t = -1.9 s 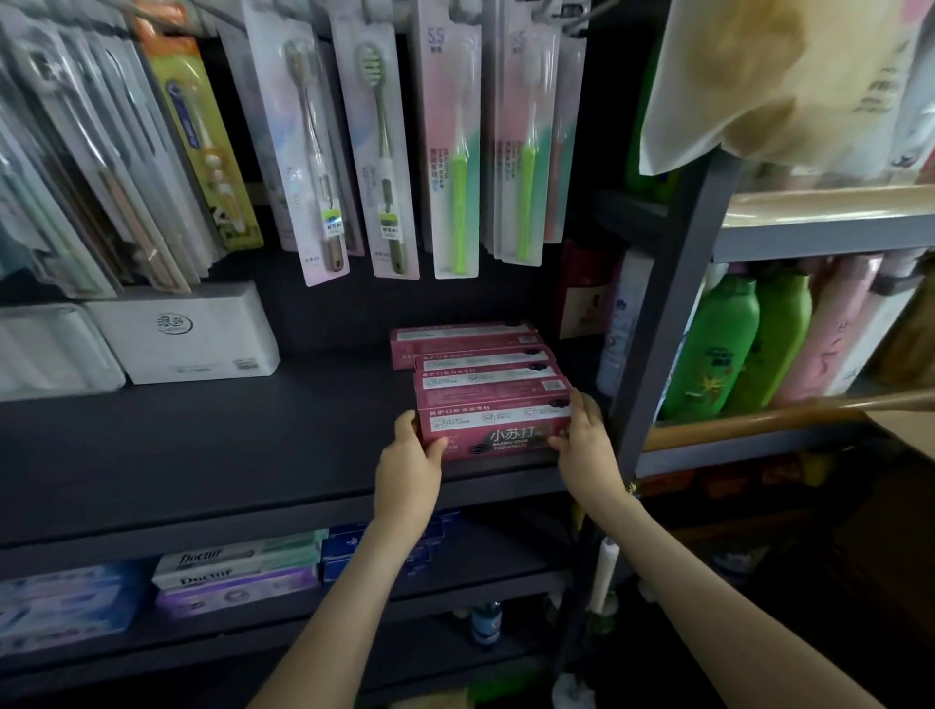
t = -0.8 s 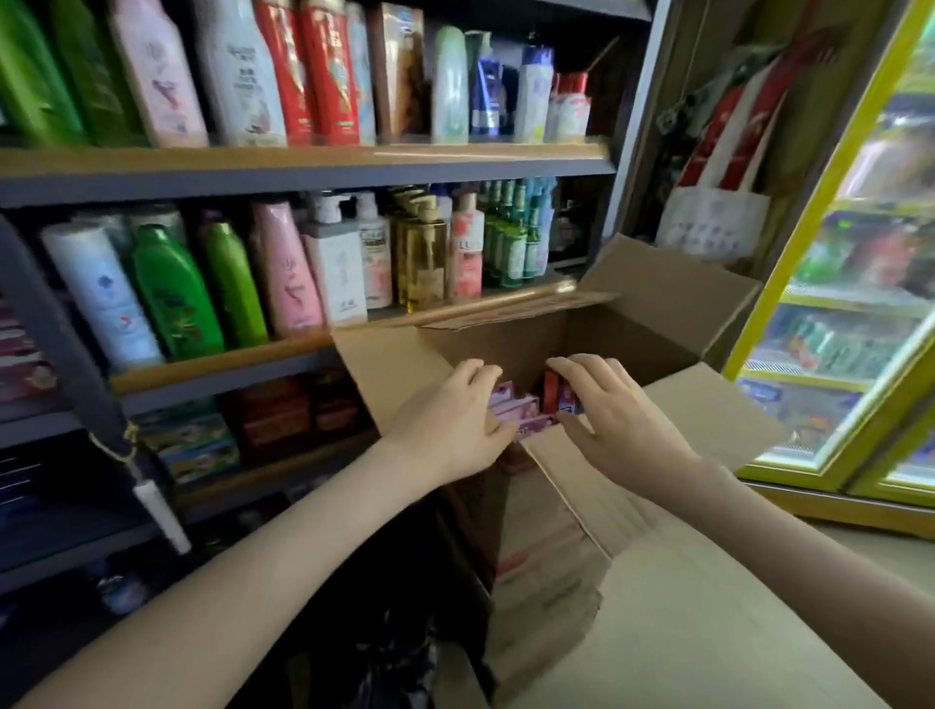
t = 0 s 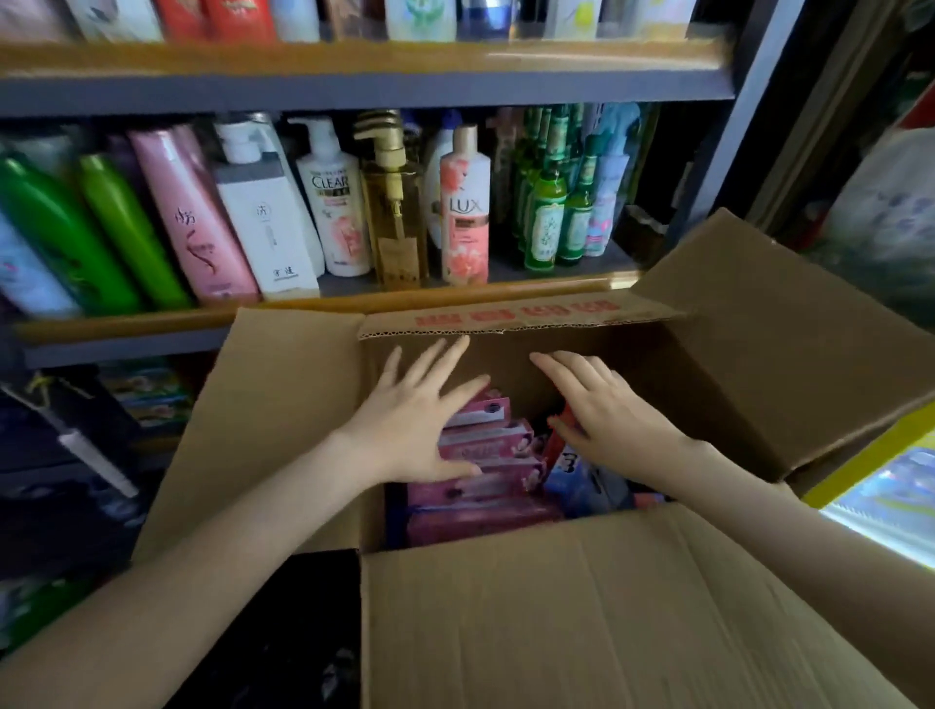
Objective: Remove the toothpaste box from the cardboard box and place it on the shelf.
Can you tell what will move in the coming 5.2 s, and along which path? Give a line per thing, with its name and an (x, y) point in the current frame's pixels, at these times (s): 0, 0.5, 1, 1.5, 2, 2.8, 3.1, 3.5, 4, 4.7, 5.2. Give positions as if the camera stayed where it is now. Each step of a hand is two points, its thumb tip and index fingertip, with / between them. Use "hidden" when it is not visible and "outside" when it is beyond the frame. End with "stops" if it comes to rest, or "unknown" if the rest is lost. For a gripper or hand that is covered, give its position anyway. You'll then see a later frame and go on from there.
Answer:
pink toothpaste box: (485, 443) (485, 443) (485, 443) (453, 442) (463, 381) (461, 369) (462, 369) (465, 343) (342, 432) outside outside
pink toothpaste box: (476, 482) (476, 482) (476, 482) (476, 482) (476, 482) (464, 480) (467, 468) (493, 386) (451, 342) outside outside
large open cardboard box: (541, 468) (530, 453) (532, 461) (541, 493) (537, 493) (536, 479) (534, 472) (530, 453) (503, 441) stops
left hand: (484, 470)/(490, 368) (450, 388)/(454, 300) (437, 387)/(441, 306) (422, 405)/(433, 327) (443, 401)/(419, 371) (435, 384)/(412, 366) (436, 384)/(413, 365) (441, 373)/(412, 353) (310, 409)/(297, 391) outside outside
right hand: (548, 416)/(536, 346) (521, 383)/(500, 317) (480, 405)/(455, 350) (487, 446)/(472, 415) (493, 383)/(482, 371) (513, 490)/(502, 463) (513, 471)/(494, 445) (542, 381)/(536, 357) (538, 286)/(494, 307) outside outside

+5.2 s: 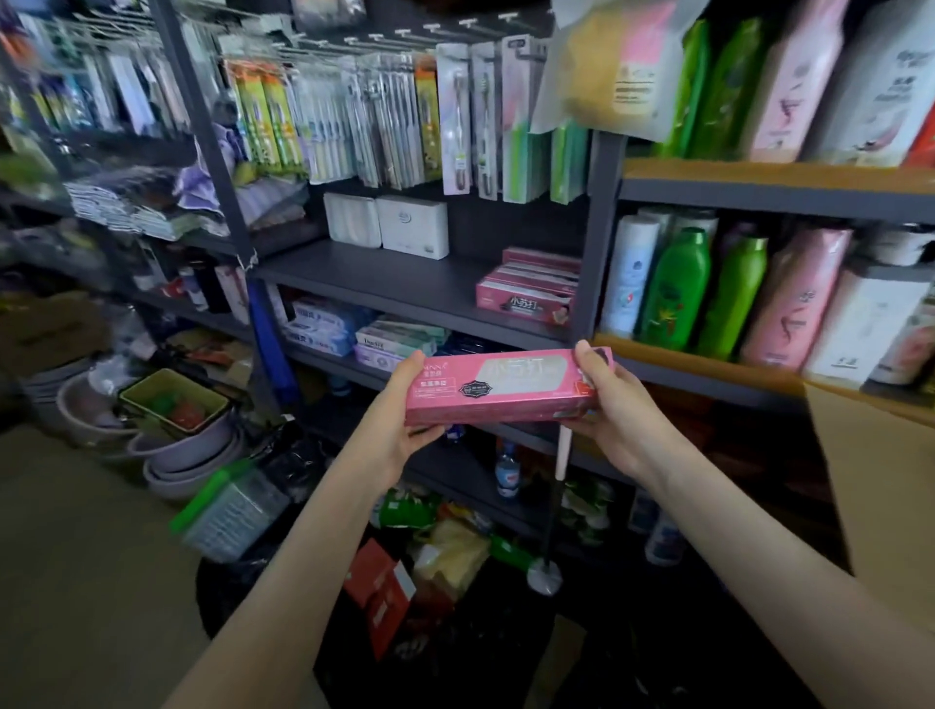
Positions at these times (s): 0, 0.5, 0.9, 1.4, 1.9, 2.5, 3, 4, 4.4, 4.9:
pink toothpaste box: (504, 412) (443, 335) (473, 315) (502, 295) (518, 294) (517, 287) (526, 253) (547, 237) stops
pink toothpaste box: (508, 380) (449, 313) (460, 291) (492, 312) (511, 312) (511, 308) (519, 276) (544, 257) stops
left hand: (422, 352)/(440, 367) (399, 287)/(413, 318) (433, 268)/(436, 276) (469, 303)/(477, 286) (483, 308)/(491, 282) (480, 300)/(485, 280) (491, 267)/(494, 250) (518, 251)/(511, 242) (528, 279)/(531, 254) outside
right hand: (574, 342)/(558, 357) (484, 303)/(492, 294) (489, 291)/(500, 298) (530, 324)/(557, 303) (543, 325)/(572, 313) (539, 320)/(568, 306) (551, 282)/(575, 264) (576, 265)/(596, 249) (534, 284)/(548, 267) outside

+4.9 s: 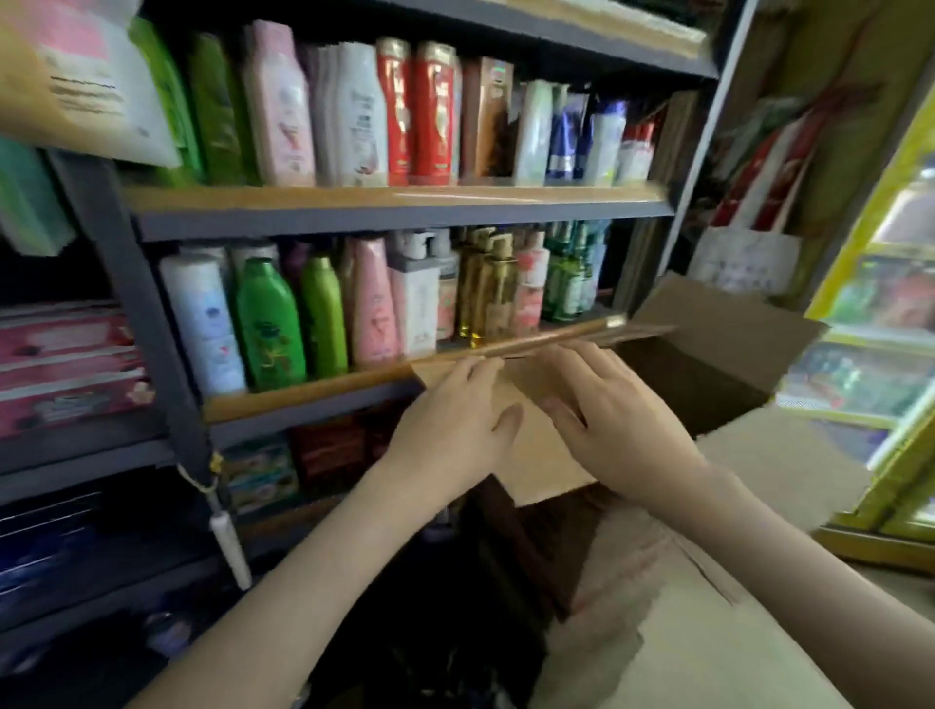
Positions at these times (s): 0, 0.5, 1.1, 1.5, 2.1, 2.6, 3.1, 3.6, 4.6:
pink toothpaste box: hidden (552, 419) (552, 419) (552, 419) (548, 413) (571, 403) (567, 400) (587, 377) (583, 494)
pink toothpaste box: hidden hidden (606, 490) (606, 490) (606, 490) (606, 490) (602, 493) (651, 390) (571, 428)
large open cardboard box: (643, 431) (643, 431) (573, 460) (576, 487) (580, 494) (570, 482) (567, 483) (550, 465) (550, 465)
left hand: (522, 396)/(503, 346) (599, 427)/(570, 400) (555, 405)/(543, 344) (548, 423)/(527, 362) (545, 427)/(517, 383) (549, 417)/(528, 401) (544, 413)/(524, 398) (565, 401)/(548, 385) (546, 515)/(504, 470)
right hand: (548, 403)/(537, 350) (662, 420)/(645, 378) (600, 392)/(574, 356) (563, 429)/(542, 405) (571, 424)/(559, 415) (611, 446)/(585, 423) (628, 484)/(608, 476) (660, 364)/(645, 366) (584, 370)/(582, 390)

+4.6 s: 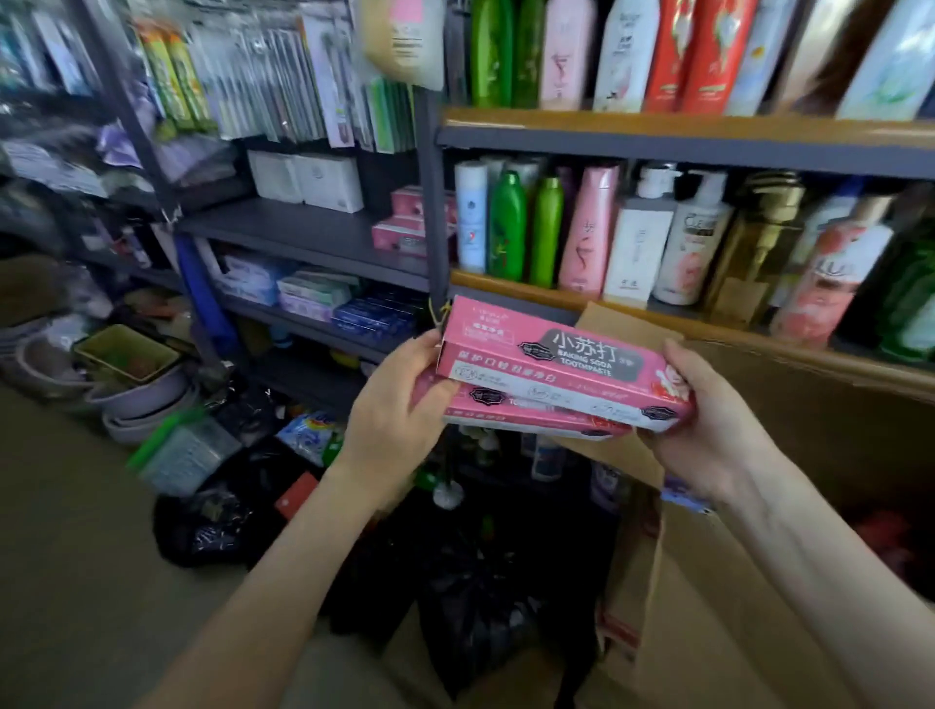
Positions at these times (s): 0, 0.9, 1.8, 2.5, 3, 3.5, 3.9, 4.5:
pink toothpaste box: (519, 414) (277, 317) (353, 196) (412, 196) (421, 200) (420, 202) (420, 202) hidden
pink toothpaste box: (562, 365) (306, 293) (350, 210) (412, 216) (422, 220) (411, 215) (411, 215) hidden
left hand: (461, 390)/(460, 342) (237, 274)/(237, 271) (307, 185)/(325, 194) (377, 184)/(397, 194) (383, 190)/(402, 199) (391, 234)/(395, 201) (423, 260)/(431, 221) (703, 507)/(729, 434)
right hand: (660, 342)/(626, 352) (353, 291)/(339, 302) (351, 213)/(383, 212) (423, 222)/(448, 199) (431, 224)/(460, 215) (401, 231)/(411, 205) (421, 251)/(440, 217) (787, 515)/(824, 455)

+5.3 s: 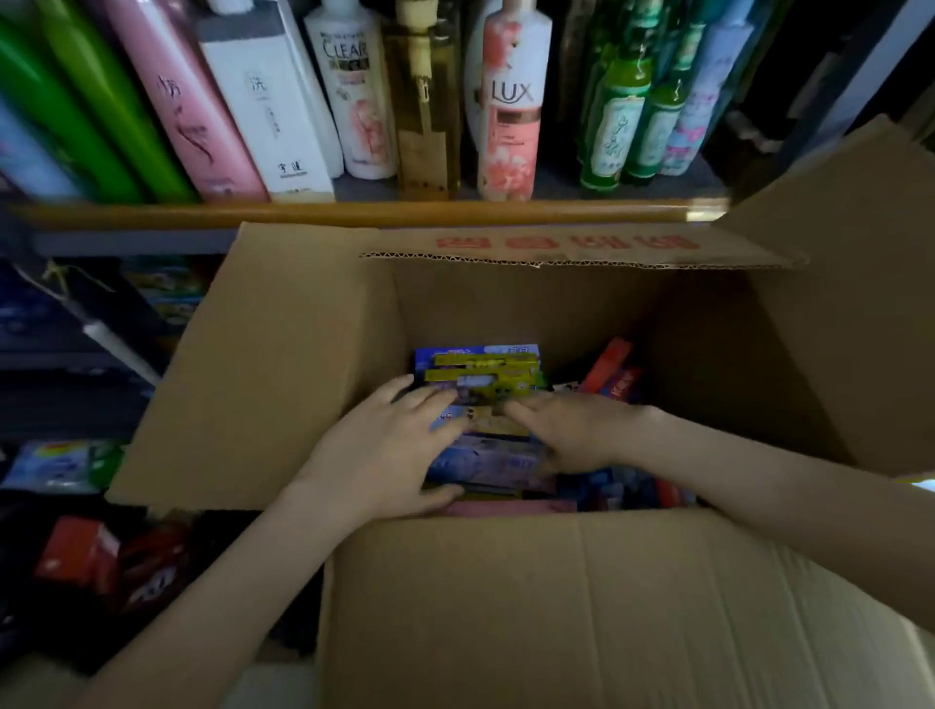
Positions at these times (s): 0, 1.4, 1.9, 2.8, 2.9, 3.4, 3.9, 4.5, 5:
pink toothpaste box: (504, 507) (529, 383) (491, 403) (425, 383) (425, 381) (432, 351) (412, 332) outside outside
left hand: (452, 495)/(434, 443) (432, 325)/(403, 312) (369, 342)/(386, 356) (415, 407)/(393, 350) (419, 407)/(395, 350) (430, 364)/(420, 320) (322, 280)/(311, 291) outside outside
right hand: (526, 468)/(500, 409) (613, 337)/(570, 411) (584, 376)/(553, 383) (523, 518)/(534, 481) (521, 530)/(525, 496) (513, 489)/(518, 451) (510, 331)/(516, 329) (116, 327)/(164, 339) outside

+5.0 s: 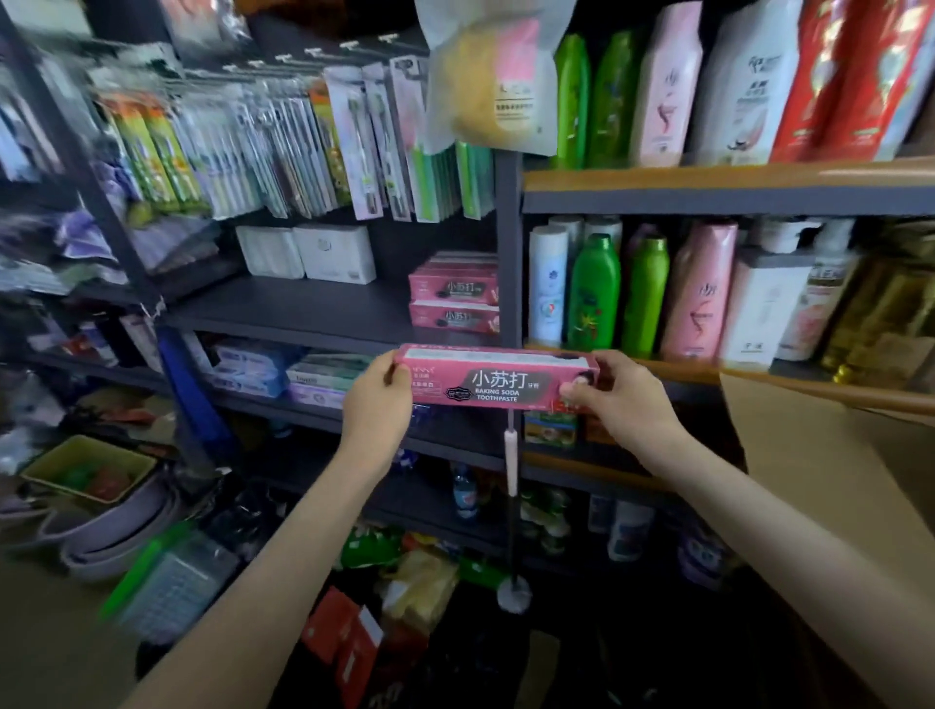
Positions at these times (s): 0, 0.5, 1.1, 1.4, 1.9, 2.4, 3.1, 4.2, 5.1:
pink toothpaste box: (497, 380) (411, 309) (446, 298) (448, 293) (452, 293) (452, 293) hidden hidden hidden
left hand: (396, 361)/(405, 344) (347, 330)/(352, 286) (400, 305)/(409, 282) (402, 306)/(413, 281) (418, 311)/(395, 274) (565, 361)/(578, 323) outside outside outside
right hand: (562, 386)/(573, 363) (460, 317)/(470, 293) (486, 303)/(507, 278) (484, 302)/(489, 280) (475, 311)/(489, 272) (576, 381)/(570, 346) outside outside outside

